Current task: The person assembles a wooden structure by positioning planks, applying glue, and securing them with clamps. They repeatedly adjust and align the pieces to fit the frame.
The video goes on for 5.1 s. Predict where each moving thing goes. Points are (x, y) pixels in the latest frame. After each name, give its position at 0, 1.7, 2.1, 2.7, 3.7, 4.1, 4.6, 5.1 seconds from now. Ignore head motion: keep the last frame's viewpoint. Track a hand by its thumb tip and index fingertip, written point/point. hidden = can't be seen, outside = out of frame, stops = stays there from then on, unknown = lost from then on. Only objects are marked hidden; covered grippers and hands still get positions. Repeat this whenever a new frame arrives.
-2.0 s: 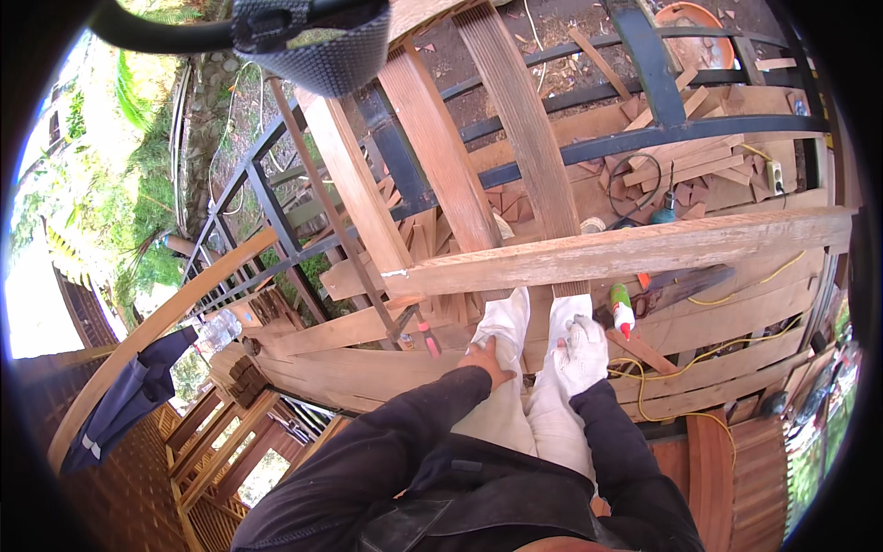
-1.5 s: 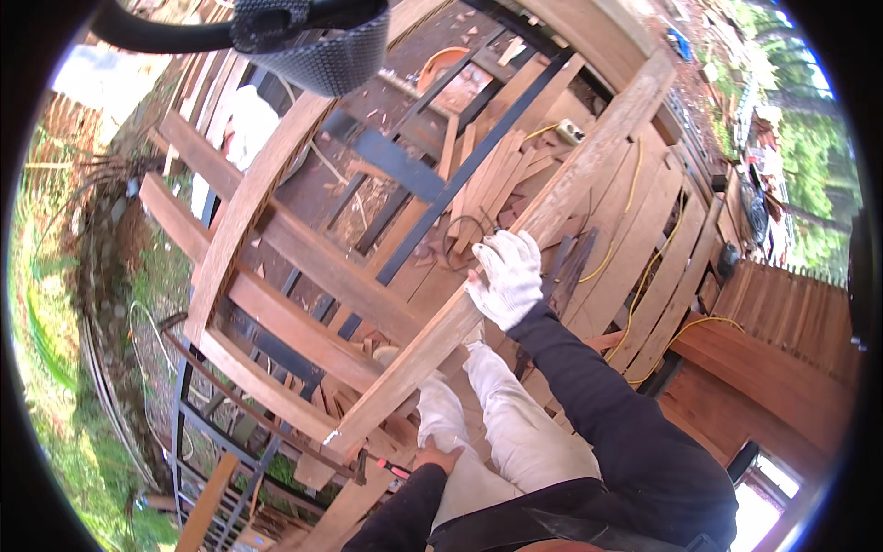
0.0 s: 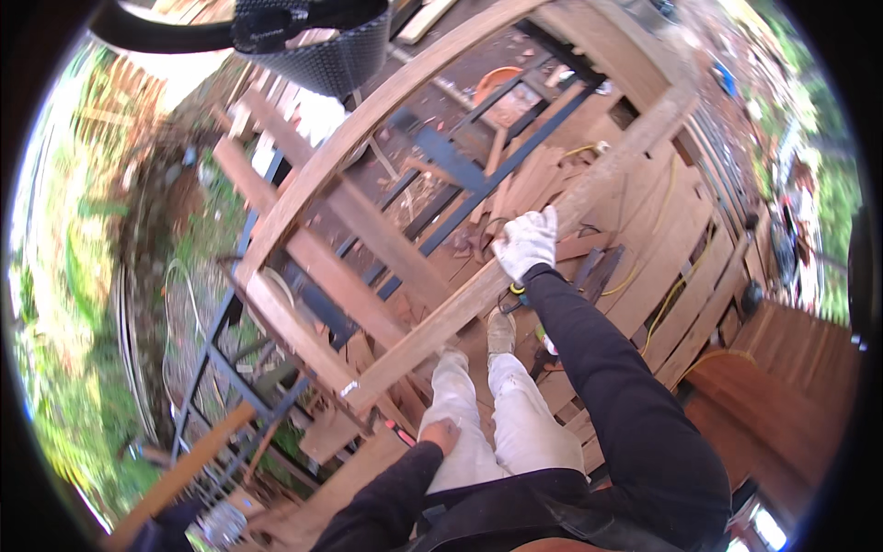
thin wooden strip: hidden hidden hidden (435, 436) (325, 308) (318, 317) (317, 321) (348, 327)
left hand: (459, 428)/(452, 430) (409, 373)/(402, 373) (413, 411)/(406, 410) (436, 445)/(430, 444) (297, 320)/(300, 315) (298, 328)/(292, 320) (297, 330)/(296, 324) (297, 322)/(296, 315)
right hand: (503, 239)/(511, 237) (511, 206)/(521, 202) (512, 213)/(519, 204) (502, 228)/(507, 215) (304, 300)/(310, 291) (300, 307)/(307, 303) (297, 311)/(304, 304) (322, 315)/(325, 310)

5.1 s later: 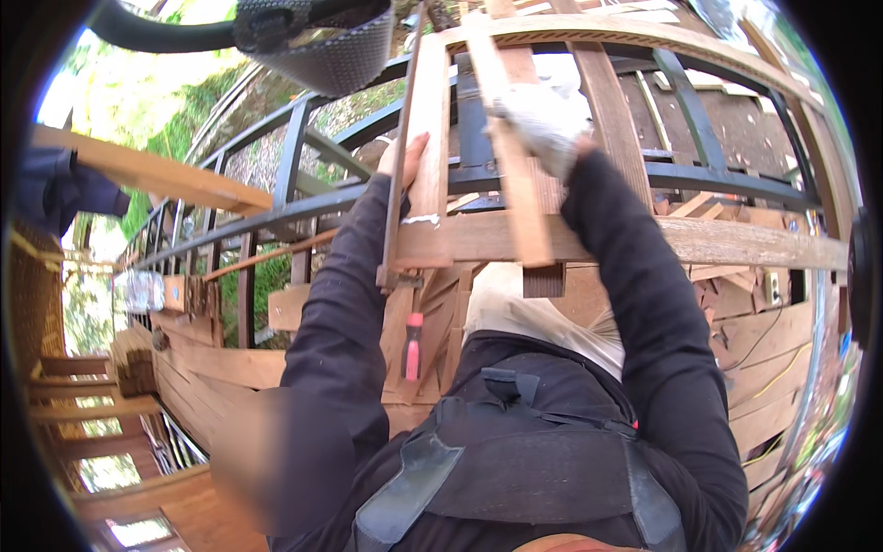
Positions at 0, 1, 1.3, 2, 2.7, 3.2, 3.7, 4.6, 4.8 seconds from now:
long bar clamp with red handle: (397, 179) (398, 197) (397, 193) (390, 193) (396, 198) (400, 197) (390, 199) (366, 194) (369, 193)
thin wooden strip: (508, 145) (659, 234) (651, 234) (651, 253) stops
left hand: (425, 131)/(424, 135) (441, 315)/(434, 324) (436, 318)/(436, 326) (438, 323)/(439, 334) (439, 323)/(432, 326) (451, 326)/(452, 323) (426, 323)/(434, 329) (432, 336)/(436, 338) (444, 327)/(446, 337)
right hand: (491, 107)/(492, 115) (704, 233)/(692, 213) (681, 227)/(671, 195) (403, 245)/(409, 225) (409, 204)/(404, 197) (408, 207)/(403, 191) (406, 202)/(395, 182) (361, 224)/(372, 216) (360, 226)/(372, 220)

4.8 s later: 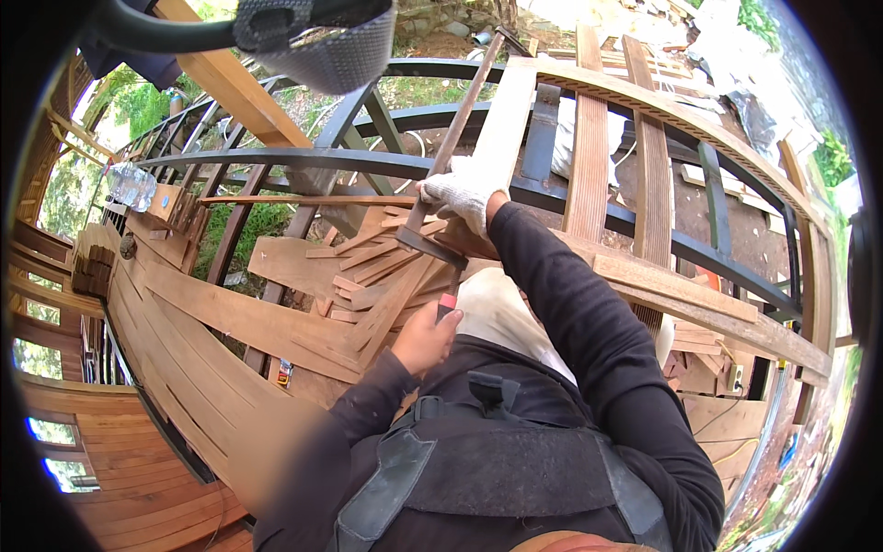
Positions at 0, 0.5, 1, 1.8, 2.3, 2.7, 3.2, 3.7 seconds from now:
long bar clamp with red handle: (440, 160) (433, 161) (444, 156) (442, 183) (435, 184) (450, 175) (441, 348) (441, 348)
left hand: (457, 313)/(454, 324) (447, 321)/(445, 331) (454, 324)/(447, 329) (441, 315)/(441, 328) (377, 283)/(388, 296) (406, 326)/(412, 322) (401, 299)/(398, 297) (512, 168)/(465, 144)
right hand: (417, 187)/(425, 188) (409, 196)/(412, 196) (398, 199)/(407, 204) (538, 275)/(539, 225) (484, 271)/(479, 262) (560, 282)/(570, 240) (552, 282)/(565, 234) (549, 298)/(563, 250)

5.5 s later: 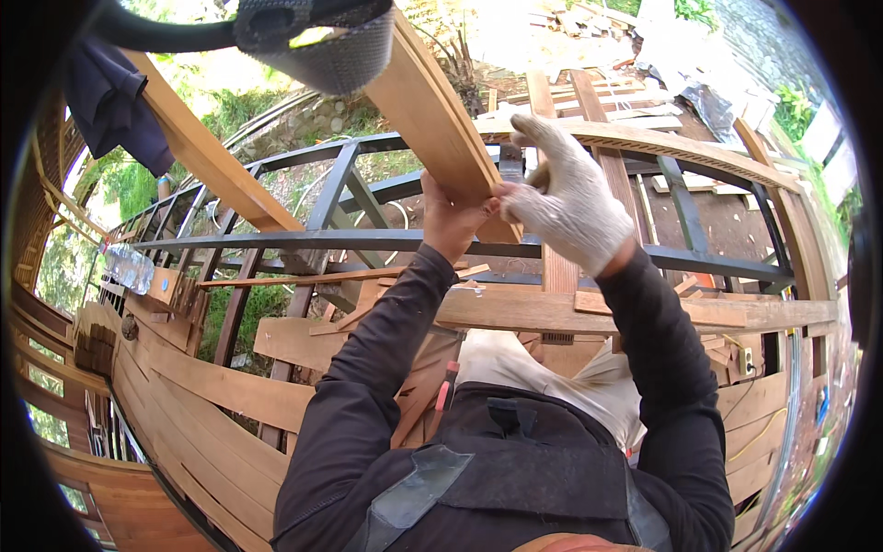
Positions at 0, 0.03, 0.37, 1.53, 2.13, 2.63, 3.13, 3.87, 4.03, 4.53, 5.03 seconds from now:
short wooden plank with dowels: (435, 124) (444, 126) (444, 181) (456, 201) (444, 199) (434, 206) (440, 203) (435, 210) (437, 210) (459, 208) (474, 208)
left hand: (498, 199)/(459, 163) (499, 199)/(460, 164) (469, 198)/(467, 168) (434, 198)/(443, 199) (418, 193)/(434, 201) (403, 199)/(420, 208) (411, 204)/(429, 211) (406, 206)/(420, 210) (410, 205)/(421, 208) (441, 206)/(449, 201) (461, 207)/(469, 200)
right hand: (519, 185)/(521, 134) (513, 179)/(518, 124) (486, 198)/(477, 157) (578, 288)/(592, 262) (580, 289)/(590, 268) stops

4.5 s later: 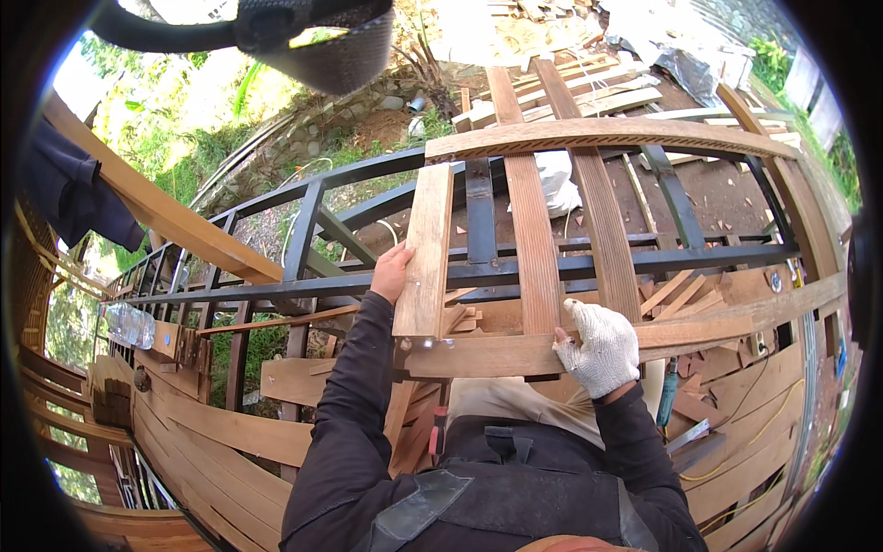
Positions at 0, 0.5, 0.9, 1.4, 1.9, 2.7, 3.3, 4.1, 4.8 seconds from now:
green and white glue bottle: hidden hidden hidden hidden hidden hidden hidden (628, 479) (681, 428)
long wooden rail: (655, 345) (657, 344) (656, 344) (653, 341) (638, 346) (635, 351) (637, 344) stops
left hand: (408, 247)/(417, 239) (429, 247)/(437, 235) (430, 245)/(436, 232) (422, 242)/(423, 230) (430, 235)/(436, 226) (434, 245)/(438, 235) (390, 285)/(399, 281) (318, 300)/(320, 292) (363, 252)/(361, 251)
right hand: (560, 333)/(572, 305) (564, 334)/(575, 307) (563, 333)/(573, 306) (563, 335)/(571, 306) (536, 379)/(534, 328) (535, 381)/(534, 324) (601, 367)/(623, 327) (708, 433)/(715, 425) (617, 488)/(613, 493)

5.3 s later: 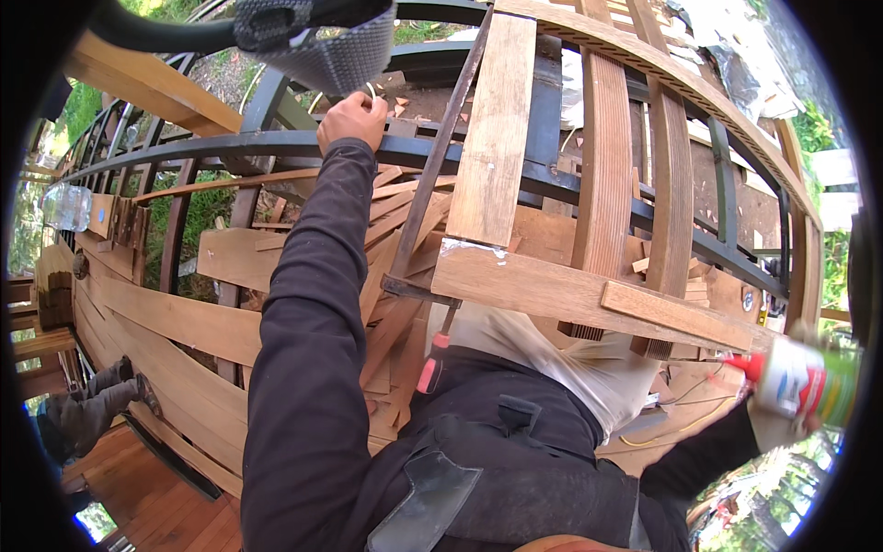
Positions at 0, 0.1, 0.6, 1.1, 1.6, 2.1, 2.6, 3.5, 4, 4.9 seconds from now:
green and white glue bottle: (803, 382) (787, 304) (516, 146) (524, 168) (447, 160) (433, 151) (435, 154) (704, 250) (702, 425) hidden
left hand: (378, 98)/(369, 103) (378, 98)/(370, 101) (381, 96)/(373, 101) (381, 93)/(375, 96) (381, 92)/(376, 96) (381, 93)/(378, 95) (381, 92)/(376, 98) (372, 96)/(367, 97) (329, 81)/(332, 80) (391, 191)/(406, 194)
right hand: (812, 398)/(824, 355) (813, 337)/(819, 267) (577, 192)/(614, 102) (555, 186)/(596, 128) (515, 178)/(539, 141) (485, 173)/(513, 98) (486, 170)/(511, 118) (681, 239)/(712, 184) (692, 419)/(706, 411) (585, 420)/(588, 413)

